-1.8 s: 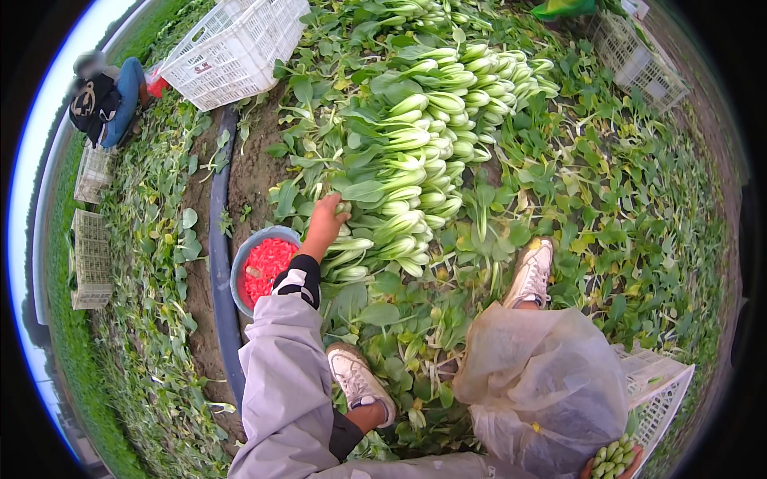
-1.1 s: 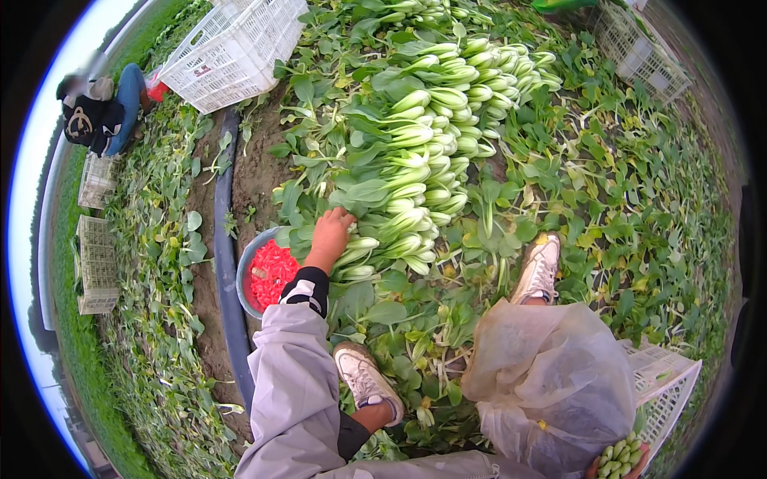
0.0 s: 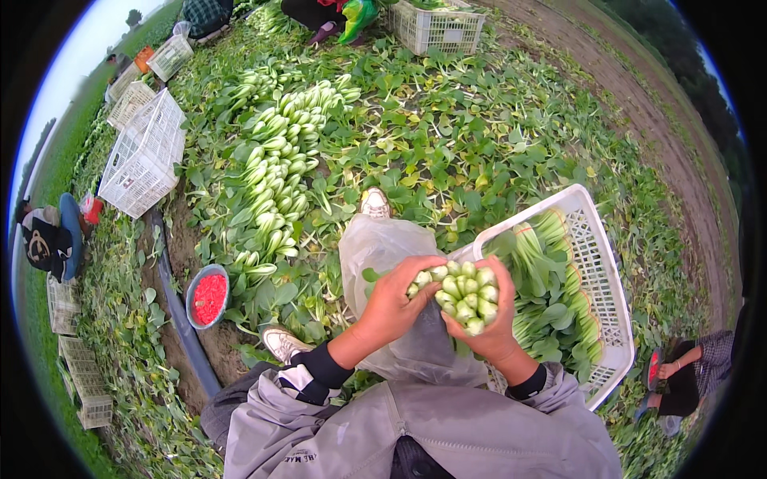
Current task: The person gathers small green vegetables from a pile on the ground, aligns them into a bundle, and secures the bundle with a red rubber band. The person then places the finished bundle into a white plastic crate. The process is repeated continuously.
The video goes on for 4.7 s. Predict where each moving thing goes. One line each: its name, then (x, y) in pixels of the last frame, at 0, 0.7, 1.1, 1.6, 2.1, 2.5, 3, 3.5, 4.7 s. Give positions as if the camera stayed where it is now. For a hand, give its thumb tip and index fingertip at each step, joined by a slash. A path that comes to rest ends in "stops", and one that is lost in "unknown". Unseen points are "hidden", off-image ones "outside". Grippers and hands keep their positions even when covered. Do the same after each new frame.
bundle of bok choy: (469, 296) (435, 274) (444, 290) (441, 282) (442, 298) (490, 286) (507, 289) (493, 286) (451, 283)
small bok choy: (261, 271) (261, 271) (261, 271) (261, 271) (261, 271) (267, 274) (264, 255) (247, 246) (421, 304)
left hand: (440, 286)/(441, 260) (395, 260)/(407, 237) (426, 279)/(427, 244) (419, 305)/(410, 272) (394, 294)/(396, 264) (270, 279)/(271, 273) (273, 255)/(266, 245) (256, 245)/(252, 237) (436, 309)/(416, 277)
right hand: (445, 314)/(492, 255) (425, 298)/(448, 228) (434, 314)/(452, 247) (436, 305)/(444, 236) (441, 312)/(460, 264) (477, 306)/(513, 258) (489, 303)/(529, 258) (477, 304)/(517, 256) (448, 303)/(466, 234)

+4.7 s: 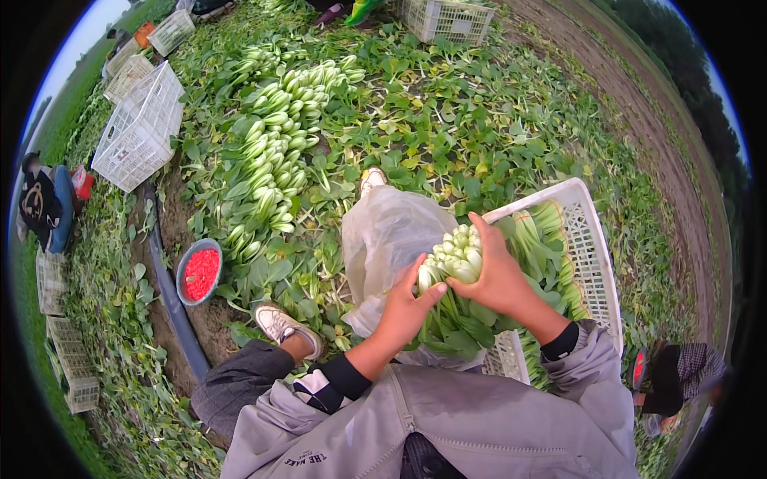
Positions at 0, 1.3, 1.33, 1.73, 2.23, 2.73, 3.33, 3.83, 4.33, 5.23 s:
bundle of bok choy: (458, 261) (469, 269) (467, 269) (485, 263) (508, 270) (484, 258) (471, 260) (466, 261) (465, 264) (453, 270)
large leafy bok choy: hidden (278, 223) (278, 223) (278, 223) (279, 213) (318, 220) (452, 299) (452, 299) (451, 302) (441, 298)
left hand: (442, 286)/(422, 254) (453, 285)/(444, 266) (456, 285)/(447, 266) (310, 241)/(309, 232) (290, 236)/(292, 222) (293, 201)/(304, 193) (444, 294)/(436, 262) (445, 293)/(443, 255) (442, 305)/(437, 260) (444, 298)/(429, 274)
right hand: (454, 280)/(476, 213) (460, 298)/(473, 228) (460, 299)/(479, 231) (476, 285)/(503, 233) (487, 292)/(534, 245) (473, 279)/(507, 230) (462, 283)/(495, 226) (461, 287)/(488, 225) (464, 298)/(479, 217) (445, 314)/(473, 222)

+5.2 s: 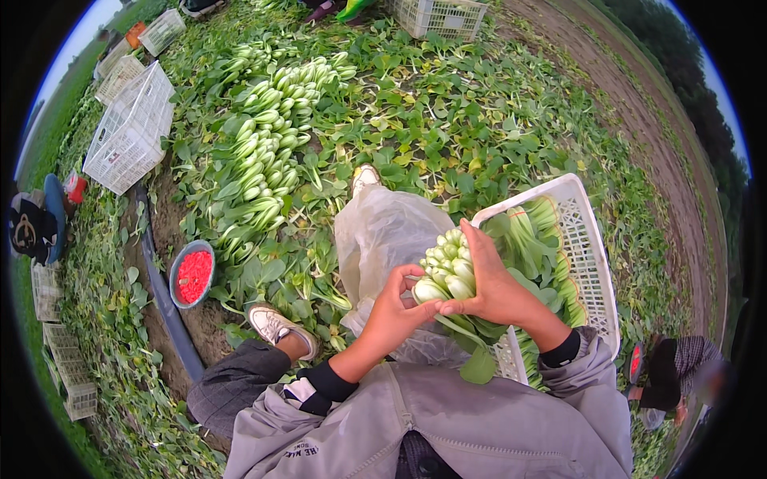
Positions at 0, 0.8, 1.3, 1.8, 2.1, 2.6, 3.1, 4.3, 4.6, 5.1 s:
bundle of bok choy: (448, 269) (456, 269) (457, 263) (460, 277) (460, 283) (456, 282) (466, 266) (475, 264) (437, 271) (437, 277)
red rubber band: hidden hidden hidden hidden hidden hidden hidden (228, 250) (426, 198) (458, 226)
left hand: (439, 298)/(424, 274) (437, 298)/(432, 273) (436, 287)/(428, 256) (431, 283)/(440, 257) (475, 221)/(479, 216) (470, 220)/(479, 216) (264, 220)/(263, 212) (225, 242)/(223, 240) (425, 206)/(423, 198) (455, 223)/(459, 218)
right hand: (440, 314)/(468, 221) (450, 307)/(476, 219) (458, 298)/(473, 213) (454, 301)/(485, 242) (450, 303)/(481, 243) (448, 301)/(475, 243) (464, 291)/(486, 234) (472, 291)/(500, 232) (439, 290)/(456, 234) (432, 294)/(458, 239)

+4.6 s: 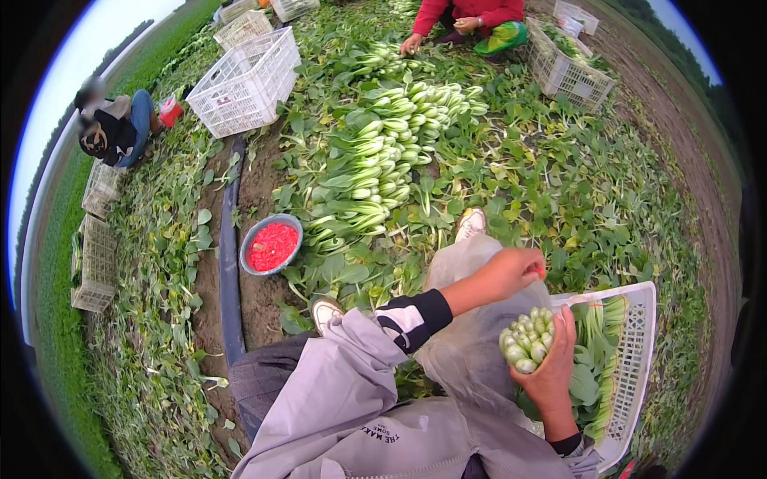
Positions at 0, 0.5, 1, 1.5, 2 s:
red rubber band: (541, 271) (560, 306) (544, 324) (530, 282) (525, 355)
left hand: (537, 277)/(538, 270) (559, 303)/(563, 300) (539, 352)/(540, 344) (511, 232)/(517, 226) (477, 377)/(490, 381)
right hand: (519, 356)/(560, 315) (514, 358)/(562, 320) (503, 362)/(548, 319) (507, 361)/(546, 321) (514, 352)/(561, 319)

